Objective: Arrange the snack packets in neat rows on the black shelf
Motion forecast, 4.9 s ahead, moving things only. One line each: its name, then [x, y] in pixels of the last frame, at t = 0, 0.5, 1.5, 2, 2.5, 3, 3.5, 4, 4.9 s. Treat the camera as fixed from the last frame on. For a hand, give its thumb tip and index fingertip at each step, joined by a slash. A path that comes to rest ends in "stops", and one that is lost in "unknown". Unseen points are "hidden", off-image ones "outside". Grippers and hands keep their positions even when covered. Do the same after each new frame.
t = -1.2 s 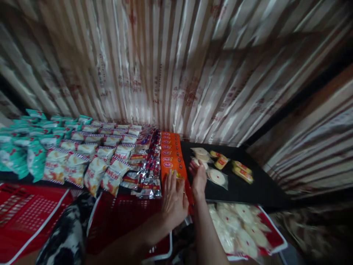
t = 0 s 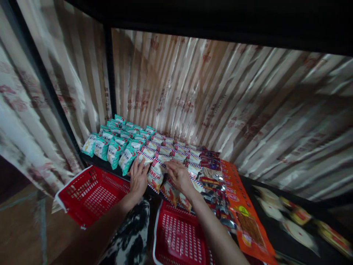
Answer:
teal snack packet: [127, 158] [127, 158] [128, 156] [130, 156] [129, 157] [130, 153] [134, 152] [132, 153] [127, 157]
left hand: [145, 173]/[150, 165] [143, 169]/[147, 163] [127, 162]/[127, 152] [128, 158]/[126, 148] [127, 159]/[125, 148] [108, 152]/[99, 144] [113, 151]/[106, 142] [111, 152]/[104, 142] [113, 154]/[108, 144]
right hand: [167, 169]/[162, 164] [147, 154]/[144, 153] [143, 139]/[143, 137] [142, 140]/[141, 139] [131, 152]/[130, 147] [115, 167]/[108, 156] [117, 164]/[113, 154] [118, 163]/[114, 154] [134, 163]/[130, 154]

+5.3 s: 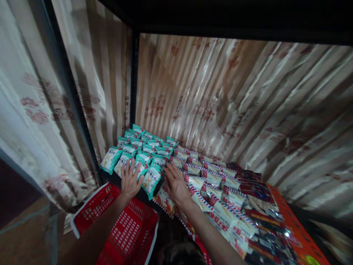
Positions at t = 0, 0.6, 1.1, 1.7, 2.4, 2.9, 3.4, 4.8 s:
right hand: [168, 179]/[163, 169] [160, 156]/[158, 150] [147, 142]/[147, 139] [157, 137]/[156, 139] [154, 146]/[154, 144] [153, 145]/[153, 147] [167, 158]/[166, 156] [168, 151]/[167, 146]

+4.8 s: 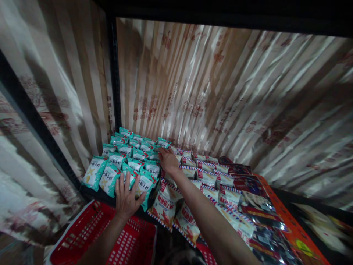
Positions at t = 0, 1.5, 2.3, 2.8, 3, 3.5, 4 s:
white snack packet with striped edges: [165, 203] [165, 203] [165, 203] [166, 200] [165, 200] [164, 192] [163, 194]
left hand: [144, 191]/[139, 176] [142, 190]/[139, 177] [142, 195]/[139, 180] [145, 207]/[149, 196] [140, 209]/[146, 197] [138, 215]/[143, 202] [145, 210]/[148, 198]
right hand: [160, 155]/[158, 149] [161, 147]/[161, 150] [170, 241]/[165, 222] [161, 230]/[157, 213] [161, 223]/[155, 211] [162, 213]/[158, 202] [162, 216]/[157, 207]

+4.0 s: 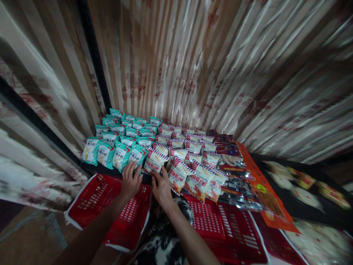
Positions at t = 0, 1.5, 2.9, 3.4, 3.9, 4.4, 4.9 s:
left hand: [141, 175]/[142, 166] [152, 174]/[157, 165] stops
right hand: [155, 178]/[151, 172] [156, 148]/[155, 143] [160, 136]/[161, 136] [168, 129]/[167, 128] [168, 131]/[167, 131] [169, 126]/[169, 127] [171, 126]/[173, 127]

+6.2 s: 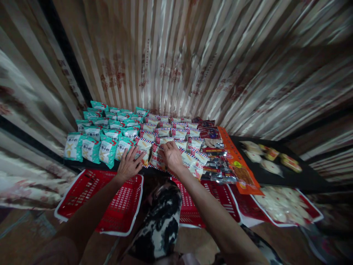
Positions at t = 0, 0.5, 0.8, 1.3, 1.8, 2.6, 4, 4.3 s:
left hand: [141, 163]/[145, 153] [146, 168]/[153, 163] [155, 172]/[163, 168] [154, 169]/[163, 166] stops
right hand: [159, 151]/[160, 149] [160, 151]/[161, 149] [159, 153]/[160, 151] [172, 140]/[169, 133] [169, 138]/[167, 139] [166, 129]/[167, 132] [161, 122]/[159, 122] [160, 122]/[160, 123]

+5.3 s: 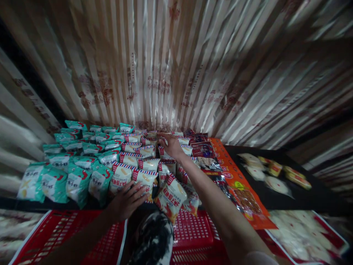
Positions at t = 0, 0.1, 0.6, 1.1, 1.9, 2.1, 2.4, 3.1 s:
white snack packet with striped edges: [170, 197] [170, 197] [170, 196] [166, 187] [163, 184] stops
left hand: [139, 202]/[148, 197] [139, 203]/[148, 197] [138, 203]/[148, 197] [137, 203]/[147, 196] [148, 219]/[161, 217] [156, 215]/[165, 210] stops
right hand: [160, 140]/[159, 135] [172, 146]/[170, 141] [185, 210]/[193, 194] [173, 206]/[181, 187] [173, 203]/[179, 185] [174, 205]/[181, 186] [190, 189]/[193, 173] [173, 169]/[169, 167]

